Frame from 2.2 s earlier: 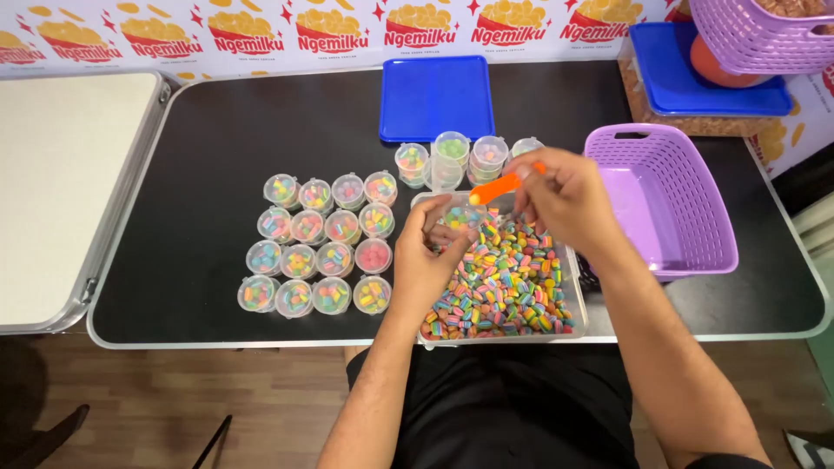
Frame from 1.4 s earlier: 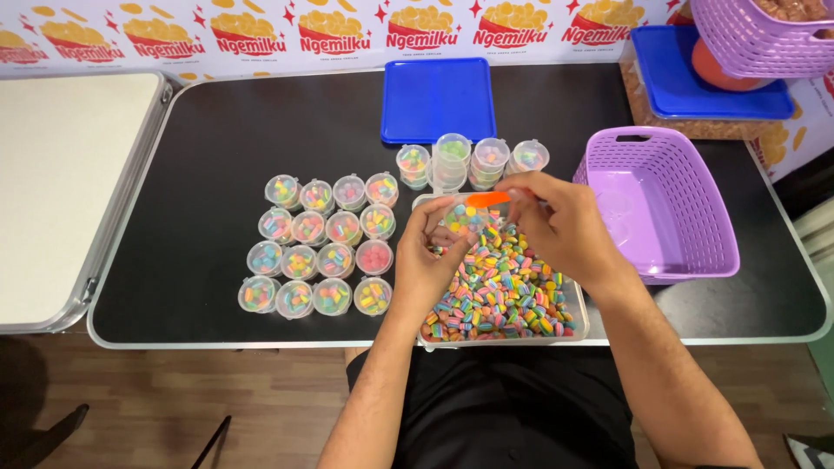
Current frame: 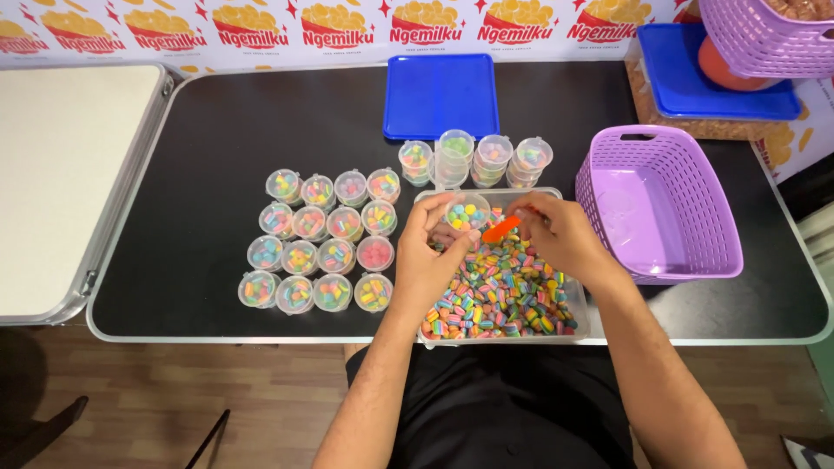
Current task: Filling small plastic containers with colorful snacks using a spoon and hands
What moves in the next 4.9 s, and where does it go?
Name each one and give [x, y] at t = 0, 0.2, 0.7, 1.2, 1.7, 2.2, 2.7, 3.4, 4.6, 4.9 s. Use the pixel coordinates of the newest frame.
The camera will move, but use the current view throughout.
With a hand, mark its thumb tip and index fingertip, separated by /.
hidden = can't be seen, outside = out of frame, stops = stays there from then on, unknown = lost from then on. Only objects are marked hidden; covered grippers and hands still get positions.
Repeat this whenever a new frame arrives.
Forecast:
orange plastic spoon: [506, 227] [500, 244] [511, 236] [496, 203] [499, 198] [498, 209] [502, 199] [496, 204] [503, 208] [534, 211]
right hand: [521, 215]/[507, 212] [516, 227]/[502, 228] [523, 215]/[512, 218] [512, 189]/[501, 188] [524, 185]/[508, 188] [522, 198]/[505, 198] [527, 186]/[511, 188] [523, 194]/[504, 194] [518, 190]/[507, 192] [552, 194]/[540, 194]

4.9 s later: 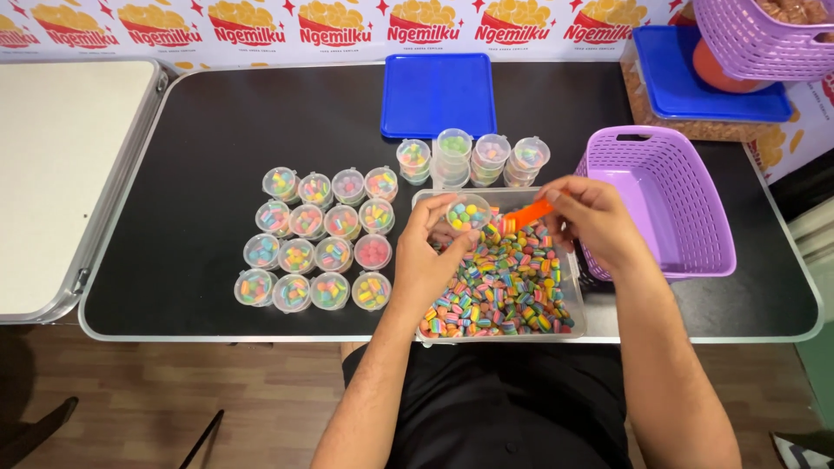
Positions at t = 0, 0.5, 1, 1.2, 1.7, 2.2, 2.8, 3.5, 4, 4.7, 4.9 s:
orange plastic spoon: [533, 211] [500, 243] [486, 252] [481, 256] [483, 273] [493, 278] [519, 194] [494, 197] [496, 201] [535, 238] [538, 238]
left hand: [479, 231]/[458, 196] [474, 231]/[447, 192] [471, 230]/[445, 192] [472, 230]/[448, 192] [472, 233]/[447, 196] [471, 233]/[448, 197] [480, 232]/[453, 197] [482, 232]/[454, 195] [482, 234]/[455, 198] [481, 241]/[454, 186] [482, 243]/[450, 178]
right hand: [551, 194]/[539, 194] [509, 236]/[496, 230] [495, 240]/[486, 239] [486, 243]/[477, 240] [492, 262]/[479, 252] [502, 258]/[495, 265] [539, 177]/[527, 174] [523, 189]/[508, 186] [522, 193]/[507, 192] [550, 237]/[539, 230] [544, 236]/[540, 227]

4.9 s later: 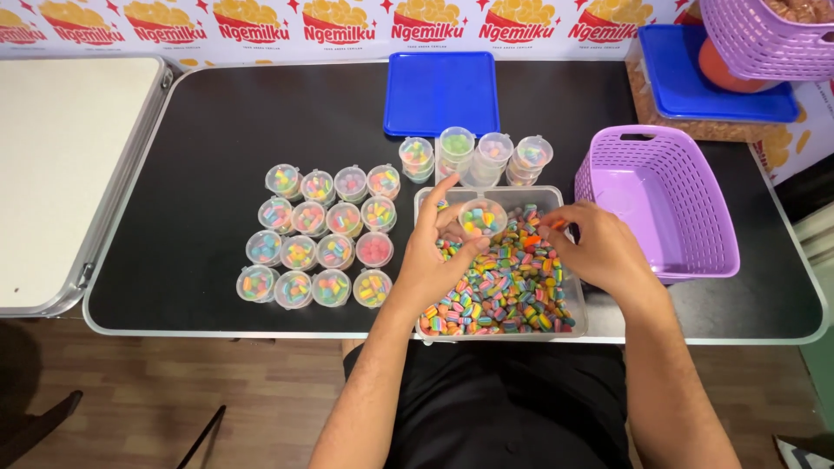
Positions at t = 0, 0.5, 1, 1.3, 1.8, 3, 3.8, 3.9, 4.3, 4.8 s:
orange plastic spoon: [538, 236] [554, 250] stops
small clear lidded cup: [481, 219] [491, 237] [498, 235] [500, 238] [510, 276] [527, 313] [518, 307] [511, 296] [472, 170] [413, 147]
left hand: [483, 241]/[451, 175] [494, 253]/[448, 172] [508, 265]/[480, 190] [500, 250]/[490, 221] [509, 286]/[496, 256] [520, 314]/[512, 296] [504, 307]/[520, 288] [503, 298]/[510, 269] [500, 288]/[503, 270] [498, 290]/[504, 267]
right hand: [545, 235]/[542, 225] [506, 247]/[482, 199] [495, 238]/[483, 220] [494, 234]/[486, 223] [504, 282]/[512, 251] [539, 320]/[546, 296] [527, 314]/[531, 296] [519, 306]/[523, 283] [467, 191]/[483, 167] [418, 164]/[422, 141]

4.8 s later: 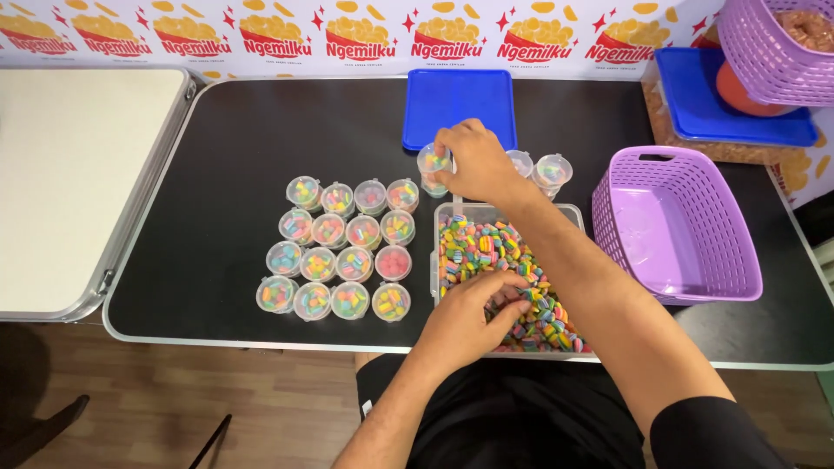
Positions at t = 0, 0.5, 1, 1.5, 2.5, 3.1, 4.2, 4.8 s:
orange plastic spoon: [577, 268] [577, 268] [577, 268] [577, 268] [574, 268] [546, 247] [517, 243] [517, 237]
small clear lidded cup: [635, 244] [635, 244] [635, 244] [648, 229] [493, 266] stops
left hand: [522, 307]/[529, 284] [528, 313]/[529, 288] [535, 310]/[534, 294] [534, 310]/[535, 294] [506, 287]/[482, 239] stops
right hand: [438, 179]/[443, 156] [490, 162]/[497, 146] [653, 259]/[647, 246] [660, 240]/[656, 241] [592, 279]/[596, 268] [544, 245]/[542, 240] [524, 231]/[520, 242] [530, 223]/[517, 223]

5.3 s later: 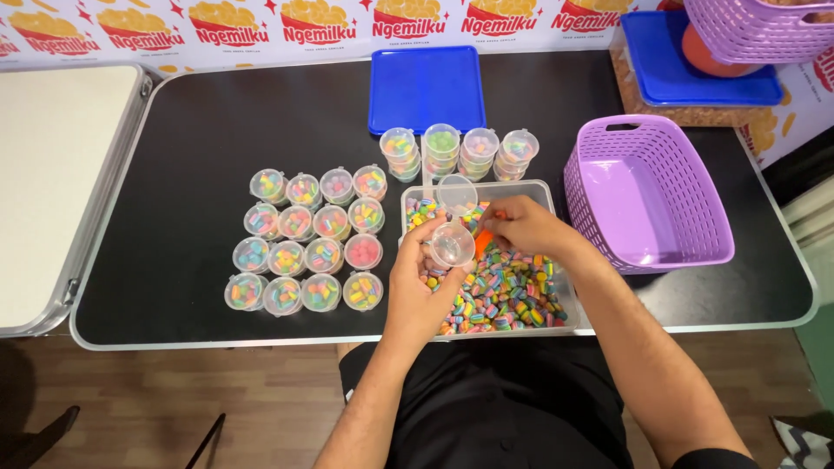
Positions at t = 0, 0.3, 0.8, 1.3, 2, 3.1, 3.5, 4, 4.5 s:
orange plastic spoon: [485, 237] [501, 225] [508, 236] [494, 254] [512, 283] [543, 290] [538, 294] [546, 299] [538, 262]
left hand: [469, 266]/[443, 215] [467, 266]/[441, 216] [470, 265]/[443, 216] [470, 264]/[444, 216] [471, 265]/[446, 217] [473, 268]/[448, 219] [473, 267]/[448, 219] [473, 268]/[450, 218] [478, 277]/[461, 224]
right hand: [489, 223]/[480, 228] [512, 203]/[503, 207] [515, 216]/[506, 222] [497, 233]/[489, 241] [518, 267]/[505, 275] [552, 274]/[534, 280] [546, 274]/[523, 272] [553, 286]/[537, 294] [548, 244]/[540, 248]

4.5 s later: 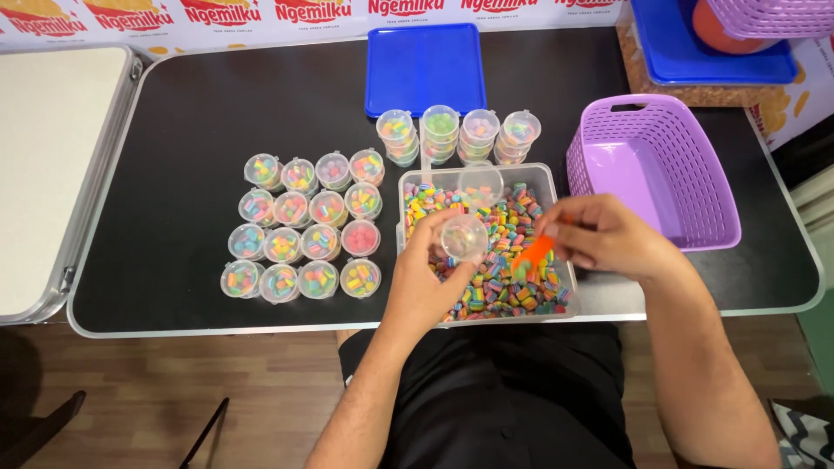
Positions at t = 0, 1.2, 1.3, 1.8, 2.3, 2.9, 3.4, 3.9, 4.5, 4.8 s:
orange plastic spoon: [538, 248] [548, 195] [545, 200] [493, 259] [477, 256] [494, 235] [504, 243] [496, 238] [490, 240] [496, 235]
small clear lidded cup: [464, 238] [451, 233] [451, 232] [448, 230] stops
left hand: [477, 263]/[458, 209] [468, 250]/[440, 203] [469, 250]/[441, 204] [467, 247]/[439, 201] stops
right hand: [548, 229]/[540, 234] [561, 189]/[560, 181] [556, 188]/[552, 186] [495, 248]/[485, 243] [481, 251]/[471, 250] [505, 230]/[495, 227] [509, 237]/[502, 232] [508, 231]/[496, 227] [494, 229]/[484, 223] [494, 216]/[494, 230]

